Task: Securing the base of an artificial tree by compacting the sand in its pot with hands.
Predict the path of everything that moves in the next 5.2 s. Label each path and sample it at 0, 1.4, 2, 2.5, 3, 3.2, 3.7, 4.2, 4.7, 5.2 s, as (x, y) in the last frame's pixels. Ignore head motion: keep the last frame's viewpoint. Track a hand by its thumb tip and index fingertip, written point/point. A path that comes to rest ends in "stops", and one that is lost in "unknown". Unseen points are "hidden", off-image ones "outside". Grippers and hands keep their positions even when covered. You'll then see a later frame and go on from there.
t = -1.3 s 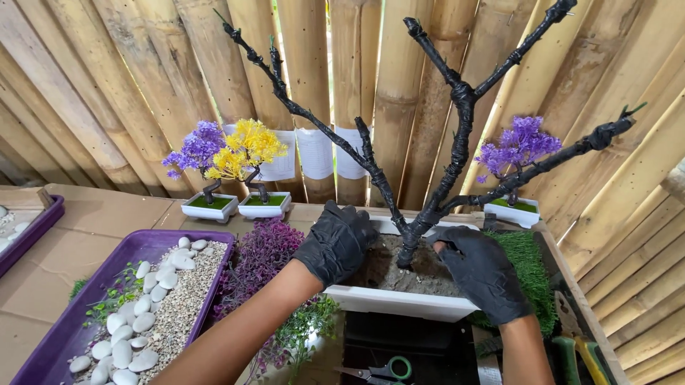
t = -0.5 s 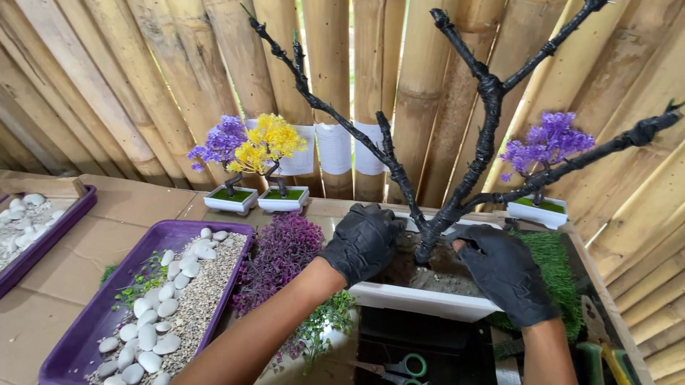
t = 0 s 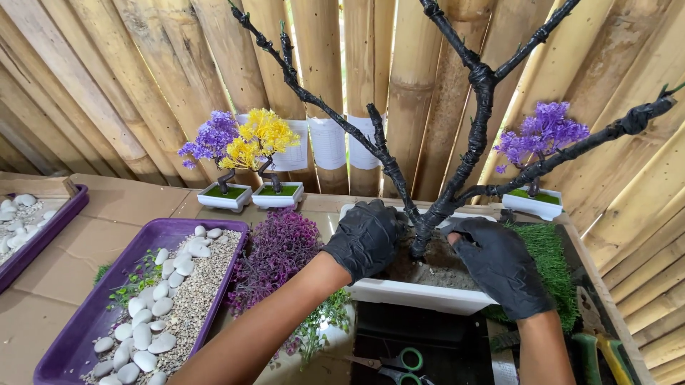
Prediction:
left hand: (399, 244)/(396, 226) (399, 244)/(395, 233) (381, 231)/(390, 229) (383, 239)/(386, 234) (391, 233)/(386, 232) (385, 231)/(387, 221) (386, 233)/(384, 229) (374, 224)/(371, 216) (387, 235)/(386, 216) (391, 241)/(382, 220)
right hand: (446, 232)/(452, 217) (445, 239)/(446, 220) (446, 256)/(447, 240) (447, 253)/(445, 237) (438, 254)/(431, 245) (442, 252)/(433, 244) (446, 246)/(436, 236) stops

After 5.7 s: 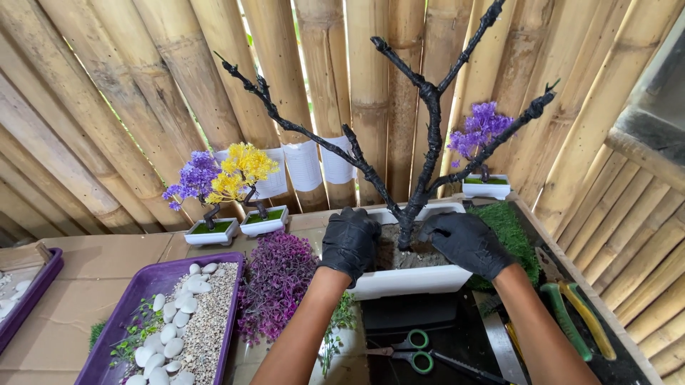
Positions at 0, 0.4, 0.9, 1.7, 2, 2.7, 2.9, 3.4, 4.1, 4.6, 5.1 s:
left hand: (376, 237)/(376, 239) (373, 225)/(368, 215) (384, 235)/(383, 217) (359, 220)/(354, 213) (347, 227)/(342, 217) (357, 229)/(349, 215) (355, 230)/(351, 219) (344, 228)/(332, 212) (407, 252)/(404, 245) (410, 247)/(409, 241) (409, 252)/(410, 245)
right hand: (426, 230)/(418, 223) (424, 229)/(420, 218) (422, 229)/(414, 224) (425, 224)/(417, 218) (427, 228)/(420, 218) (425, 227)/(420, 217) (425, 227)/(418, 218) (426, 228)/(418, 220) (419, 243)/(415, 232) (415, 251)/(412, 242) (406, 249)/(410, 246)

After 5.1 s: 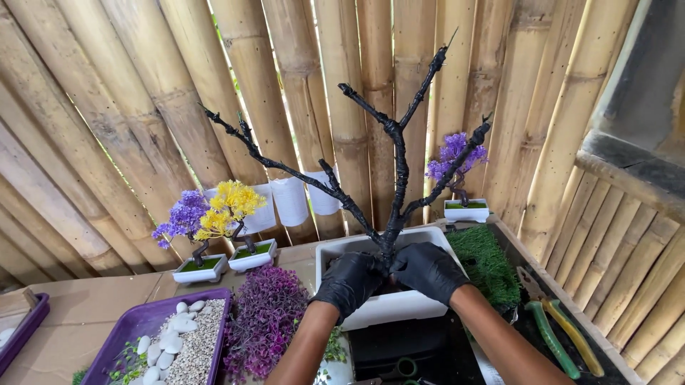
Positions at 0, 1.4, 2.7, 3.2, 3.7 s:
black artificial tree with bare branches: (399, 195) (423, 193) (411, 185) (406, 193) (403, 186)
left hand: (389, 277)/(391, 271) (362, 261)/(361, 251) (369, 240)/(366, 235) (358, 249)/(353, 233) (382, 281)/(376, 275)
right hand: (390, 276)/(394, 273) (395, 240)/(393, 236) (401, 208)/(393, 212) (393, 219)/(388, 227) (385, 232)/(392, 240)

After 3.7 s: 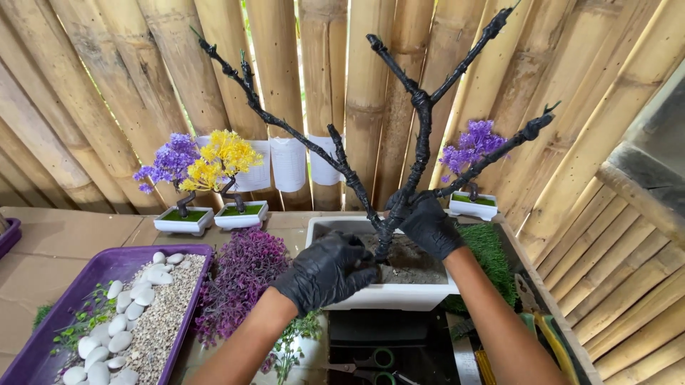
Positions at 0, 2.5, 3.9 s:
black artificial tree with bare branches: (416, 171) (434, 165) (420, 173)
left hand: (377, 272)/(372, 264) (362, 265)/(345, 268) (362, 271)/(360, 268)
right hand: (386, 217)/(392, 227) (410, 218)/(409, 219) (396, 273)/(395, 262)

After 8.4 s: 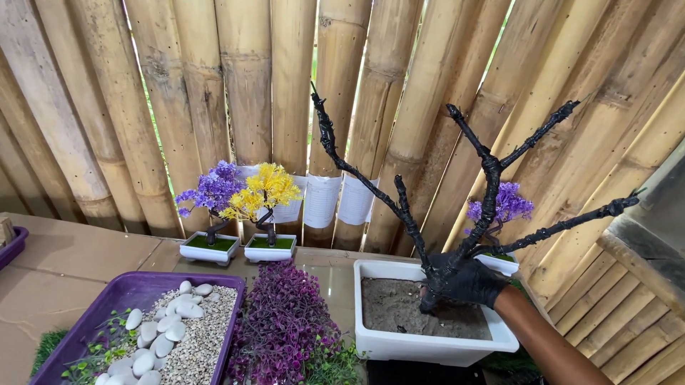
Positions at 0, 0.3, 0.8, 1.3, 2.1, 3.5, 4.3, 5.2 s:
black artificial tree with bare branches: (485, 219) (482, 223) (483, 226) (486, 224) (487, 227) (482, 233) (491, 230) (493, 228)
left hand: outside/(336, 384) outside/(353, 372) (378, 321)/(372, 312) (414, 302)/(413, 293) (412, 304)/(414, 289) (415, 302)/(414, 298) (410, 300)/(407, 296) (414, 305)/(414, 287)
right hand: (419, 291)/(433, 286) (413, 281)/(434, 284) (412, 290)/(435, 287) (415, 288)/(437, 289) (414, 286)/(436, 286) (420, 296)/(421, 278) (421, 292)/(432, 284) (425, 302)/(430, 286)

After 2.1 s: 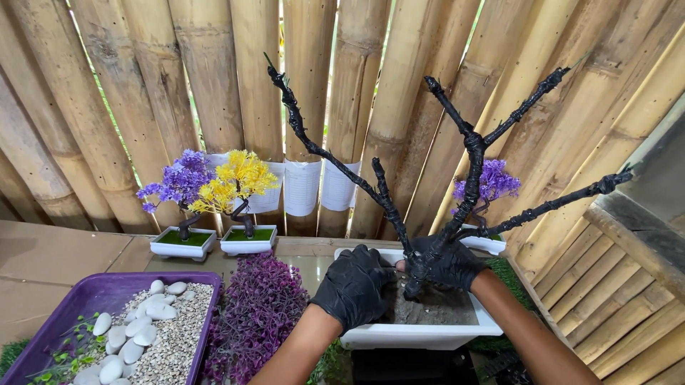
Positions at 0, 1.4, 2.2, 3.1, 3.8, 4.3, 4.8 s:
left hand: (392, 286)/(395, 270) (395, 283)/(394, 279) (390, 281)/(387, 277) (394, 286)/(394, 268) (381, 292)/(406, 272) (385, 289)/(398, 264) (387, 300)/(398, 281)
right hand: (396, 267)/(417, 266) (402, 277)/(403, 258) (403, 272)/(414, 264) (407, 282)/(412, 266) (416, 296)/(409, 268) (416, 248)/(408, 254) (403, 266)/(410, 266)

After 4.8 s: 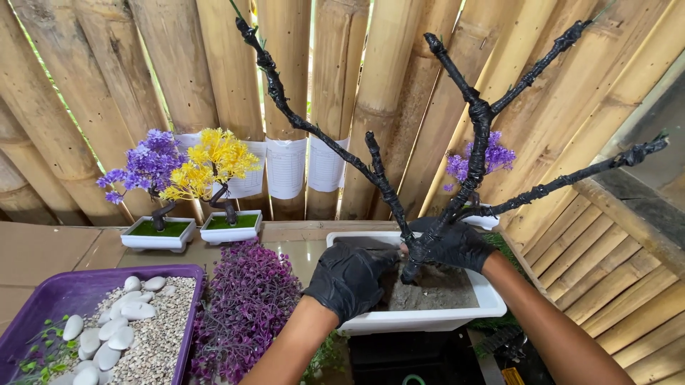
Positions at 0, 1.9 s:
left hand: (384, 286)/(394, 266) (393, 275)/(388, 262)
right hand: (399, 250)/(406, 249) (424, 239)/(416, 226)

